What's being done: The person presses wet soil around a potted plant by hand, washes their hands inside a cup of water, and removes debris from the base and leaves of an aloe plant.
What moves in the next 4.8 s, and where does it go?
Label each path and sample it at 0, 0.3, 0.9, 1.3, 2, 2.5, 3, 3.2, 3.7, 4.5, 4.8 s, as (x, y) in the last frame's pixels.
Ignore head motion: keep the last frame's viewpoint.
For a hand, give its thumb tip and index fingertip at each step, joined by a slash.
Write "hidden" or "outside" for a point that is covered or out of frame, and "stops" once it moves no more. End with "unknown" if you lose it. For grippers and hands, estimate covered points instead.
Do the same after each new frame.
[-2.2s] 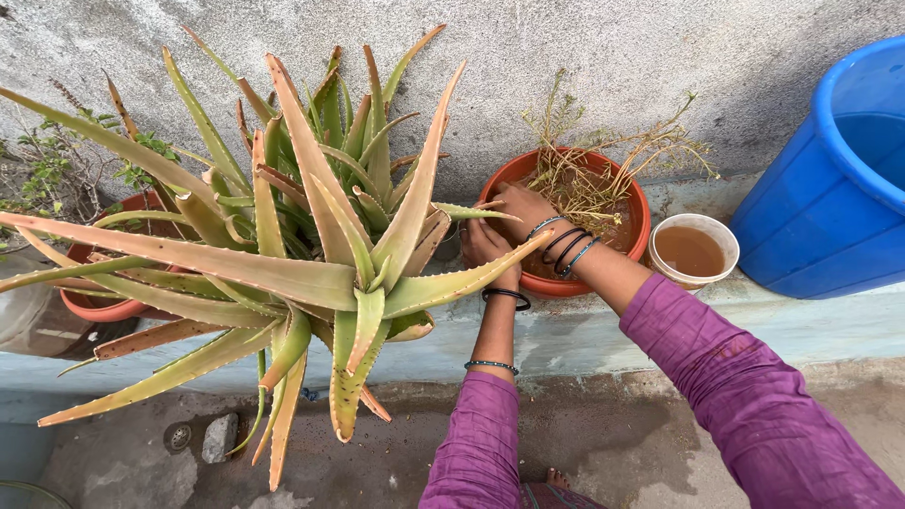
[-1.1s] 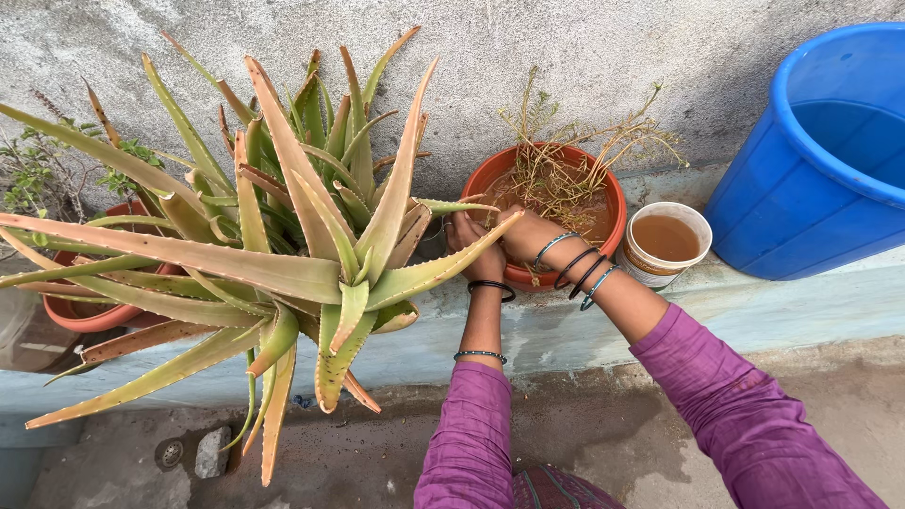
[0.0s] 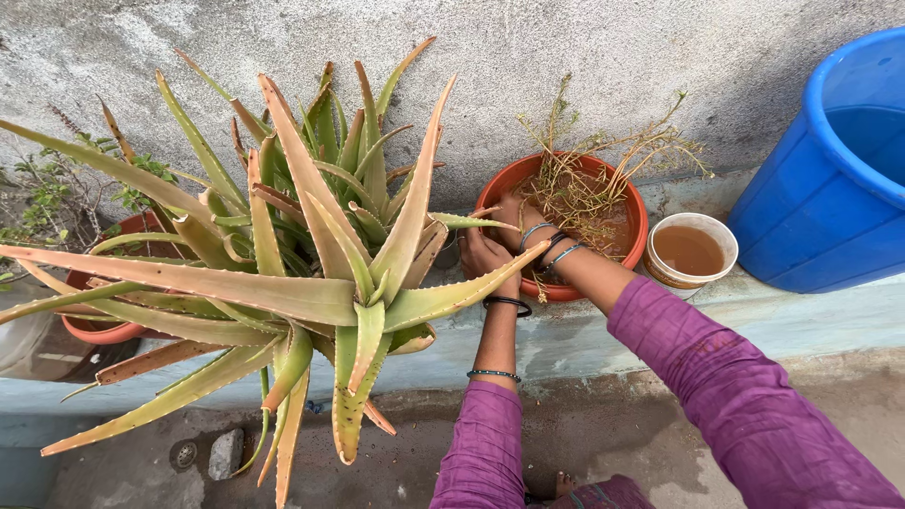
right hand: (493, 228)/(491, 220) (506, 250)/(490, 231) (505, 212)/(505, 205) (552, 268)/(549, 264) (547, 274)/(542, 262) (618, 219)/(617, 221) (622, 217)/(624, 220) (619, 203)/(618, 206) (609, 185)/(604, 144) (612, 222)/(600, 201) (572, 266)/(564, 252)

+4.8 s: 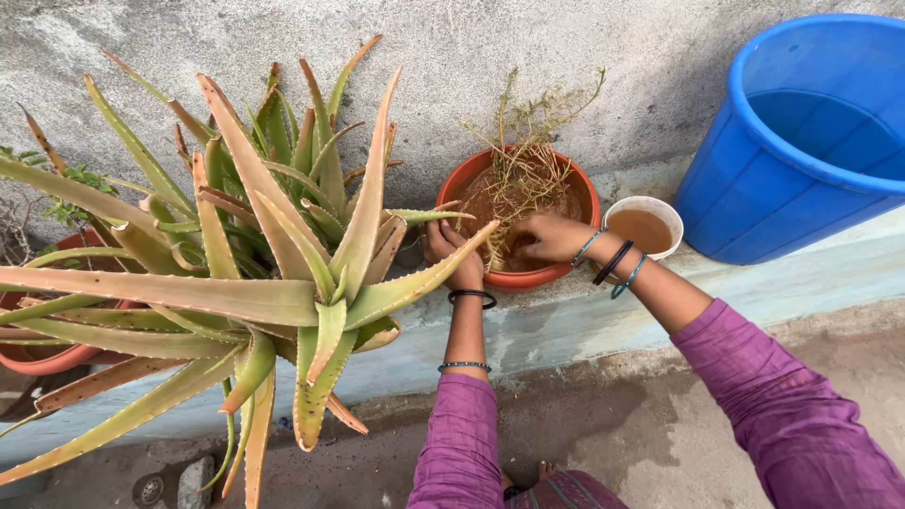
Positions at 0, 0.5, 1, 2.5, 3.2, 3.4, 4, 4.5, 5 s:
right hand: (528, 253)/(520, 240) (502, 243)/(492, 237) (460, 244)/(451, 232) (562, 175)/(552, 173) (571, 184)/(552, 181) (560, 180)/(561, 174) (554, 224)/(551, 213) (524, 241)/(506, 232) (493, 243)/(483, 231)

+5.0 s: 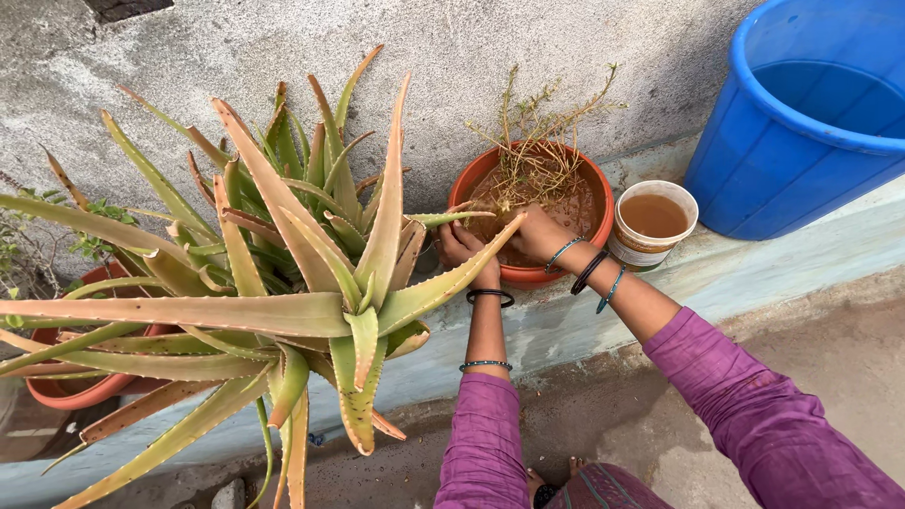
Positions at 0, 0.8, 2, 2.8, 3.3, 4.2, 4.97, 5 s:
left hand: (456, 222)/(450, 209) (456, 224)/(454, 208) (507, 222)/(512, 228) (565, 224)/(564, 210) (569, 223)/(573, 229) (555, 206)/(548, 192) (565, 199)/(549, 194) (565, 199)/(549, 194)
right hand: (507, 239)/(496, 228) (561, 199)/(555, 195) (569, 203)/(555, 200) (570, 193)/(564, 185) (596, 171)/(595, 161) (638, 188)/(636, 191) (627, 205)/(622, 197) (627, 206)/(622, 198)

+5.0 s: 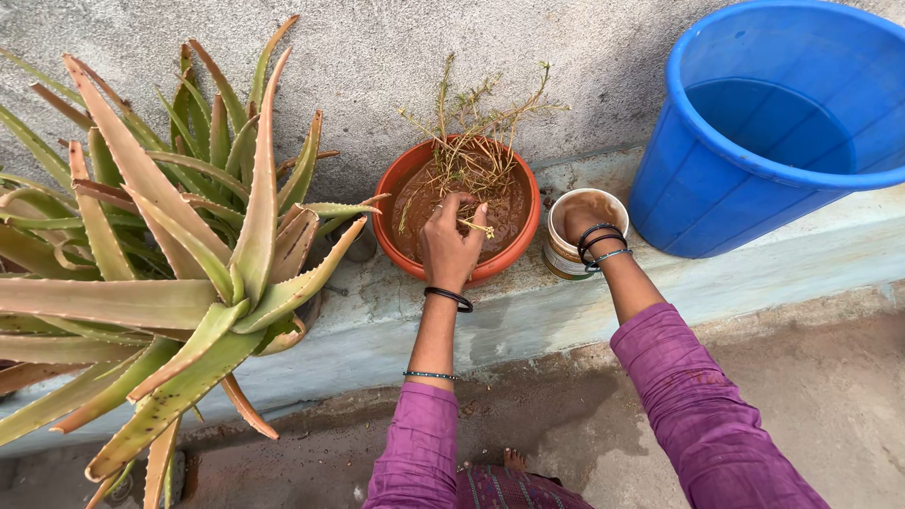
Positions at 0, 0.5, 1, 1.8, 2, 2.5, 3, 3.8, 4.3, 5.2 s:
left hand: (482, 206)/(469, 199) (566, 243)/(562, 230) (606, 208)/(598, 217) (595, 196)/(605, 207) (598, 188)/(611, 198) (596, 171)/(594, 199) (593, 189)/(586, 203) (559, 206)/(570, 185) stops
right hand: (562, 216)/(560, 208) (556, 204)/(570, 204) (558, 233)/(561, 214) (573, 220)/(574, 219) (575, 212)/(578, 210) (584, 197)/(590, 202) (585, 190)/(588, 210) (556, 206)/(555, 210) (578, 189)/(561, 184) (596, 187)/(594, 191)

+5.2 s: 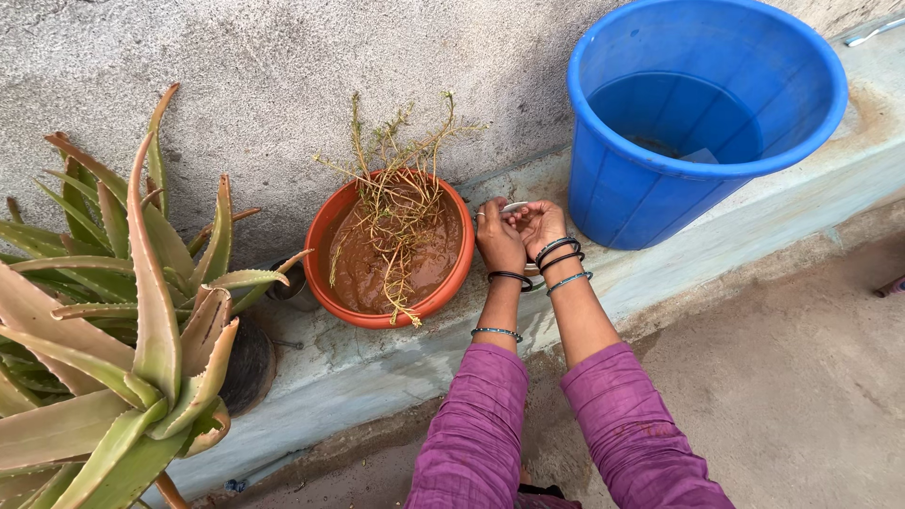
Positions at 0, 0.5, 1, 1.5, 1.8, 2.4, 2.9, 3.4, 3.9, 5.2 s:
right hand: (530, 197)/(527, 202) (512, 203)/(513, 204) (511, 198)/(509, 205) (503, 221)/(520, 207) (507, 224)/(521, 208) (504, 205)/(501, 209) (494, 231)/(501, 236) (503, 213)/(508, 215) (499, 219)/(497, 232) (500, 221)/(495, 215)

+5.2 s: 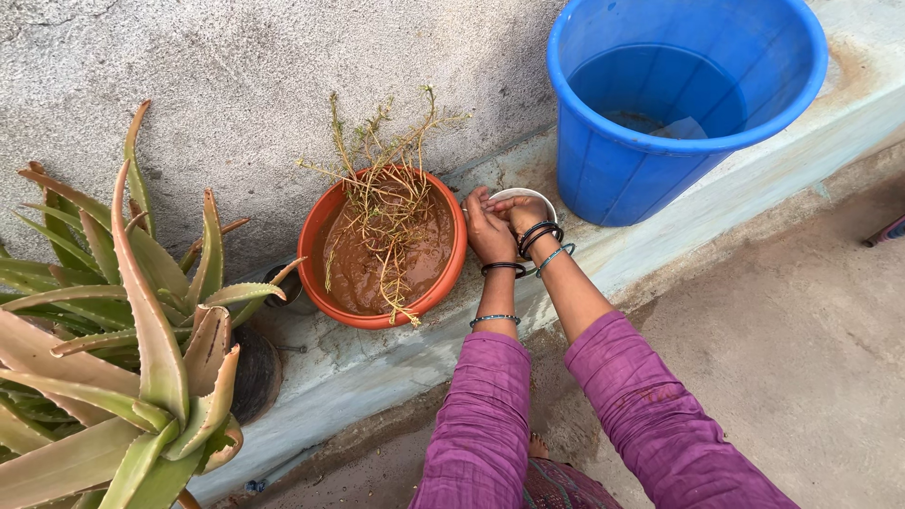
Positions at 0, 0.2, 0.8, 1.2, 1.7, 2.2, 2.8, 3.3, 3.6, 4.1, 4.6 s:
left hand: (485, 211)/(486, 188) (485, 210)/(486, 188) (491, 206)/(492, 188) (536, 215)/(535, 205) (535, 202)/(530, 207) (547, 204)/(531, 199) (522, 194)/(530, 205) (531, 220)/(525, 211) (515, 204)/(526, 200) (524, 214)/(523, 209) (524, 212)/(531, 210)
right hand: (496, 208)/(490, 202) (490, 208)/(490, 203) (524, 208)/(516, 212) (546, 196)/(528, 184) (545, 191)/(533, 184) (560, 195)/(551, 170) (561, 194)/(548, 180) stops

